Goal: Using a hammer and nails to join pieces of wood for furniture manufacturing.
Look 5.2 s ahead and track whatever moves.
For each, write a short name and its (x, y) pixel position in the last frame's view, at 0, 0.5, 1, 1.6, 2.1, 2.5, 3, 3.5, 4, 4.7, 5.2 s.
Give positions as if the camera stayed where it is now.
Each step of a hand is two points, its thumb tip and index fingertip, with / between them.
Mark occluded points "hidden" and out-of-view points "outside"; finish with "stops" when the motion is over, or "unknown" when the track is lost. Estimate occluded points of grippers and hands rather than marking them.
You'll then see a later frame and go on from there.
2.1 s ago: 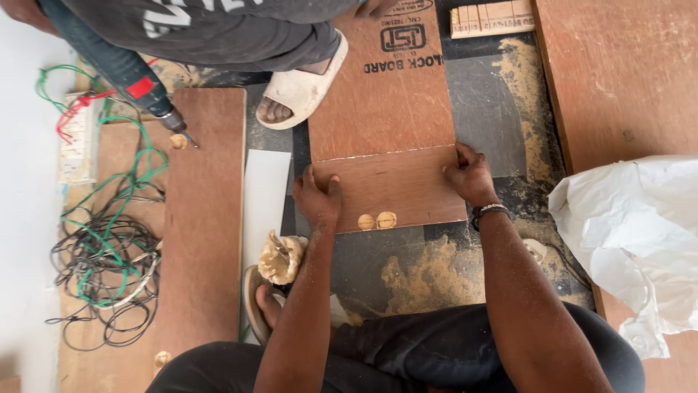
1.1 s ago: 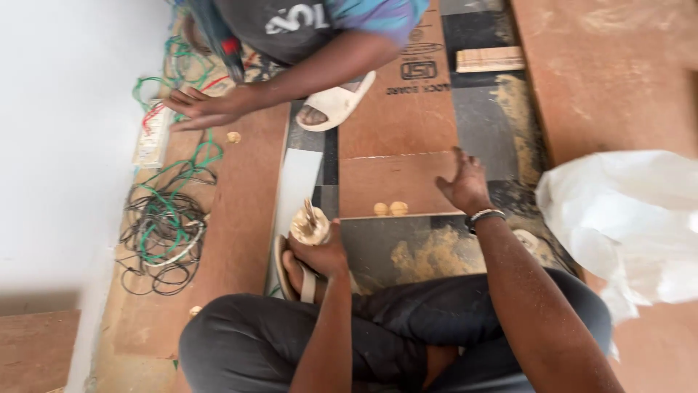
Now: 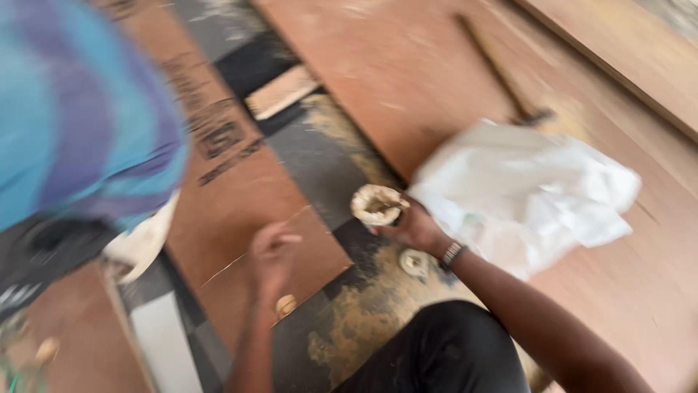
glue cup with applicator stick: (378, 206) (375, 177) stops
wooden-handled hammer: (503, 74) (503, 74) (503, 74) (503, 74) (503, 74) (503, 49) (385, 102) (332, 258) (278, 254) (238, 178) (272, 210)
left hand: (295, 240)/(292, 236) (230, 293)/(219, 292) (232, 260)/(210, 254) (236, 264)/(215, 256) (322, 276)/(276, 211) (320, 276)/(282, 215) (315, 244)/(282, 219) (306, 235)/(289, 246) (272, 219)/(267, 216) (286, 284)/(235, 230) (288, 279)/(237, 232)
right hand: (371, 232)/(379, 201) (346, 302)/(342, 254) (322, 186)/(326, 179) (328, 186)/(331, 180) (384, 4)/(371, 14) (521, 102)/(541, 87) (452, 77)/(448, 74) (299, 209)/(290, 210) (290, 230)/(283, 249) (243, 152)/(228, 166) (268, 201)/(267, 209)

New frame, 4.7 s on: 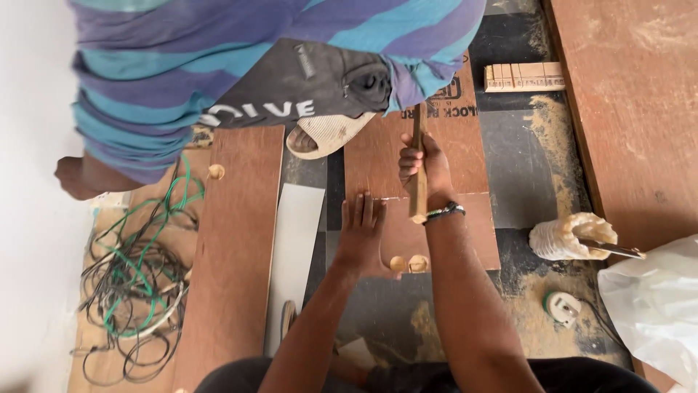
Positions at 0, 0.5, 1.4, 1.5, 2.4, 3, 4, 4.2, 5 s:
wooden-handled hammer: (419, 158) (439, 208) (456, 234) (472, 243) outside outside outside outside hidden
white plastic bag: (655, 306) (655, 306) (655, 306) (655, 306) (655, 306) outside (649, 246) stops
small corrugated metal fastener: hidden hidden hidden hidden hidden hidden hidden (696, 270) (396, 203)
left hand: (395, 279)/(378, 202) (398, 275)/(376, 203) (402, 268)/(385, 200) (401, 264)/(381, 196) (657, 298)/(642, 296) (666, 235)/(671, 220) (671, 262)/(665, 257) (696, 275)/(691, 272) (404, 207)/(394, 210)
right hand: (426, 132)/(407, 138) (433, 196)/(422, 200) (451, 243)/(459, 215) (461, 248)/(465, 216) outside outside outside outside unknown

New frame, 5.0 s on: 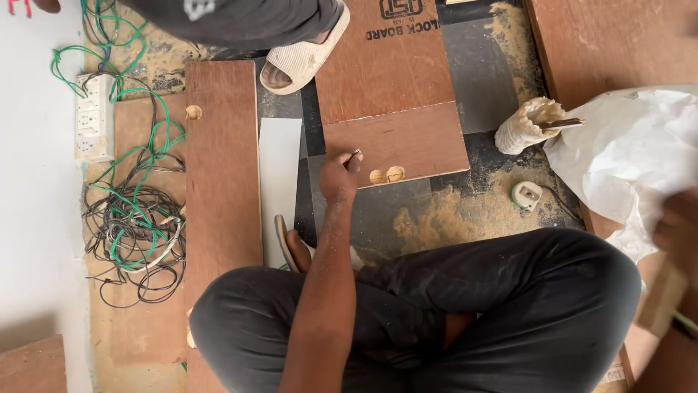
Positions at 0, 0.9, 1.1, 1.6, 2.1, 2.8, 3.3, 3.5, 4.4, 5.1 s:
wooden-handled hammer: hidden (505, 190) (499, 192) (493, 196) (441, 224) (435, 223) (441, 222) (438, 220) (434, 215) (433, 221)
small corrugated metal fastener: (356, 153) (382, 191) (387, 199) (388, 189) (355, 165) (360, 154) (339, 144) (335, 144) (333, 144) (332, 131)
left hand: (363, 155)/(355, 161) (394, 203)/(386, 211) (385, 197)/(384, 204) (387, 194)/(386, 184) (354, 172)/(351, 169) (356, 157)/(357, 155) (336, 147)/(334, 148) (334, 148)/(332, 149) (332, 149)/(328, 145) (331, 134)/(328, 134)

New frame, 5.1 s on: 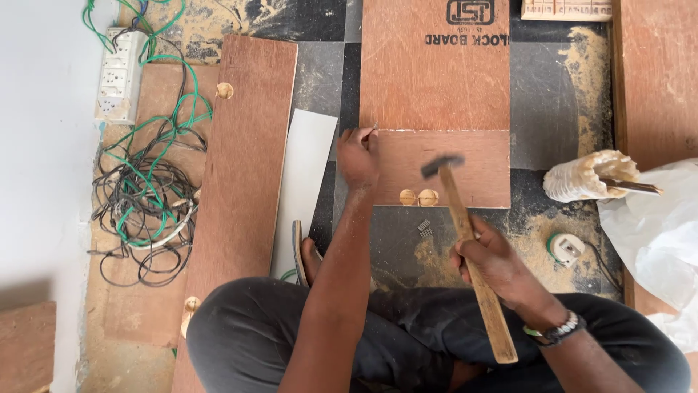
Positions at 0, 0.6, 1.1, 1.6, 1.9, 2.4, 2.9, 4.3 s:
wooden-handled hammer: (472, 257) (433, 181) (426, 170) (428, 157) (430, 171) (424, 157) (434, 142) (414, 176)
left hand: (374, 131)/(370, 130) (375, 134)/(372, 131) (372, 135)/(370, 132) (373, 136)/(370, 134) (372, 136)/(370, 135) (372, 138)/(369, 135) (371, 139)/(368, 137) (417, 206)/(405, 173)
right hand: (459, 243)/(453, 218) (429, 196)/(434, 184) (424, 189)/(433, 172) (427, 188)/(436, 169) (426, 190)/(431, 182) (423, 187)/(434, 165) (432, 184)/(438, 169) (415, 199)/(425, 201)

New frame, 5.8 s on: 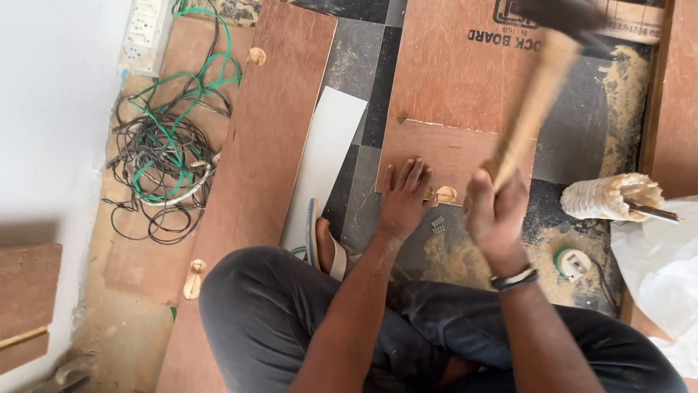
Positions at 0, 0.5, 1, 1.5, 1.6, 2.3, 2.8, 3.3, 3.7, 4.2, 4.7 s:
wooden-handled hammer: (526, 120) (536, 128) (442, 192) (429, 190) (406, 183) (437, 180) (432, 168) (476, 169) (420, 189) (419, 196) (436, 172)
left hand: (438, 206)/(429, 167) (439, 206)/(430, 168) (397, 146)/(383, 141) (398, 151)/(389, 149) (397, 150)/(389, 149) (413, 144)/(387, 119) (412, 148)/(389, 119) (409, 146)/(387, 118) (403, 145)/(390, 116) (397, 144)/(388, 114) (397, 142)/(388, 113)
right hand: (474, 175)/(468, 185) (467, 193)/(456, 199) (439, 199)/(424, 207) (418, 189)/(405, 199) (418, 189)/(405, 200) (428, 203)/(427, 213) (420, 202)/(420, 203) (433, 198)/(428, 200) (436, 200)/(418, 206) (427, 197)/(411, 207) (419, 202)/(418, 205)

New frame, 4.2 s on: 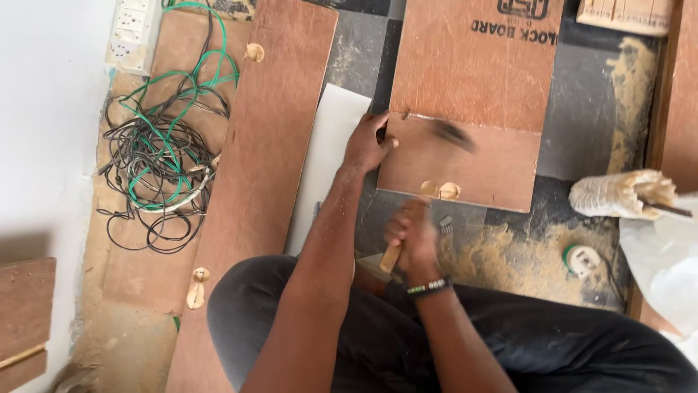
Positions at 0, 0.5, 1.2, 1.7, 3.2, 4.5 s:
wooden-handled hammer: (420, 196) (436, 173) (465, 171) (412, 180) (423, 168) (594, 160)
left hand: (395, 143)/(385, 113) (395, 142)/(385, 111) (393, 141)/(386, 109) (394, 138)/(384, 107) (395, 136)/(387, 103) (451, 153)/(438, 109)
right hand: (428, 198)/(412, 208) (420, 203)/(419, 206) (416, 198)/(418, 203) (419, 193)/(416, 202) (417, 192)/(429, 186) (583, 165)/(566, 167)

